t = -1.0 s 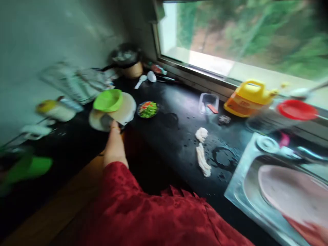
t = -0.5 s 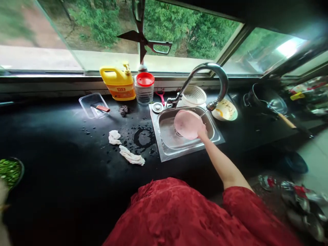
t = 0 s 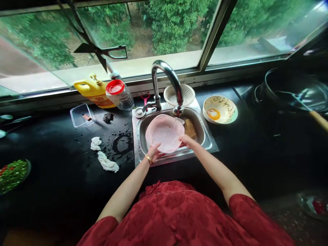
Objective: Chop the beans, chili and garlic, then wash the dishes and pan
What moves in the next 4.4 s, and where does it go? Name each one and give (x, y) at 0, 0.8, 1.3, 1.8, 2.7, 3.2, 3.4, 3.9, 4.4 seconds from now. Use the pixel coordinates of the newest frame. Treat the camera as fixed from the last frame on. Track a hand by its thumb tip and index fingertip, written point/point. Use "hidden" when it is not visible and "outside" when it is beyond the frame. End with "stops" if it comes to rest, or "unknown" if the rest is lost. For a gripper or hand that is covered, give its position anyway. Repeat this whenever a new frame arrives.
pink plastic basin: (165, 133) (145, 128) (175, 129) (173, 127) (177, 126) (171, 123) (173, 128) (177, 131) (177, 129)
brown dish sponge: (190, 128) (193, 135) (166, 117) (168, 122) (177, 133) (181, 139) (193, 125) (178, 122) (180, 119)
left hand: (160, 141)/(157, 139) (140, 141)/(131, 134) (163, 138)/(157, 127) (164, 130)/(159, 116) (162, 131)/(164, 116) (158, 130)/(163, 118) (165, 125)/(167, 118) (173, 119)/(177, 120) (173, 115)/(173, 115)
right hand: (176, 137)/(175, 137) (190, 132)/(189, 127) (170, 125)/(166, 119) (175, 125)/(168, 125) unknown

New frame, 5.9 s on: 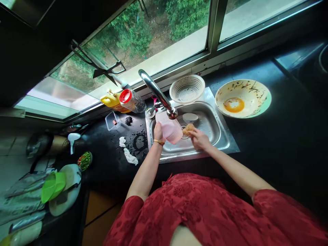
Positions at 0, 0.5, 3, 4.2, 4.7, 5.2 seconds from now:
pink plastic basin: (170, 128) (169, 126) hidden (167, 132) (179, 126) (173, 122)
brown dish sponge: (189, 130) (183, 132) (177, 121) (177, 127) (173, 127) (182, 133)
right hand: (190, 135)/(184, 131) (190, 138)/(183, 137) (178, 123)/(172, 119) (179, 140)/(181, 127) (188, 130)/(188, 115) (187, 129)/(189, 115)

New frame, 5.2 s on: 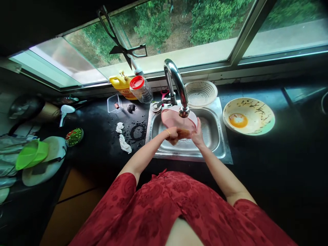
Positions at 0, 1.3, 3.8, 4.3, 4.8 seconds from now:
pink plastic basin: (179, 120) (190, 142) (201, 142) (194, 149) (184, 155)
brown dish sponge: (182, 133) (165, 142) stops
green plastic colander: (32, 154) (32, 154) (117, 147) (190, 137) (186, 139)
left hand: (175, 135)/(181, 130) (173, 148)/(177, 135) (144, 139)/(145, 138) (173, 139)/(178, 133) (171, 128)/(176, 124)
right hand: (190, 131)/(196, 118) (206, 149)/(200, 136) (206, 153)/(223, 145) (213, 135)/(211, 135) unknown

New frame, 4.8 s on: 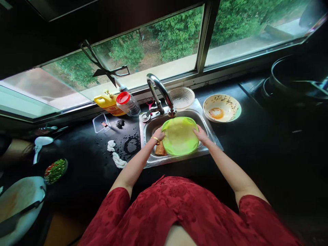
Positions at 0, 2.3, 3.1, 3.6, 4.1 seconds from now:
pink plastic basin: (182, 154) (182, 114) (175, 134) (156, 133) (147, 132)
green plastic colander: (180, 136) (183, 124) (176, 137) (157, 140) (145, 141)
white perforated colander: (180, 98) (180, 98) (180, 98) (183, 132) (181, 144)
left hand: (164, 132)/(168, 128) (167, 129)/(167, 117) (160, 134)/(167, 127) (142, 140)/(142, 131) (134, 143)/(130, 135)

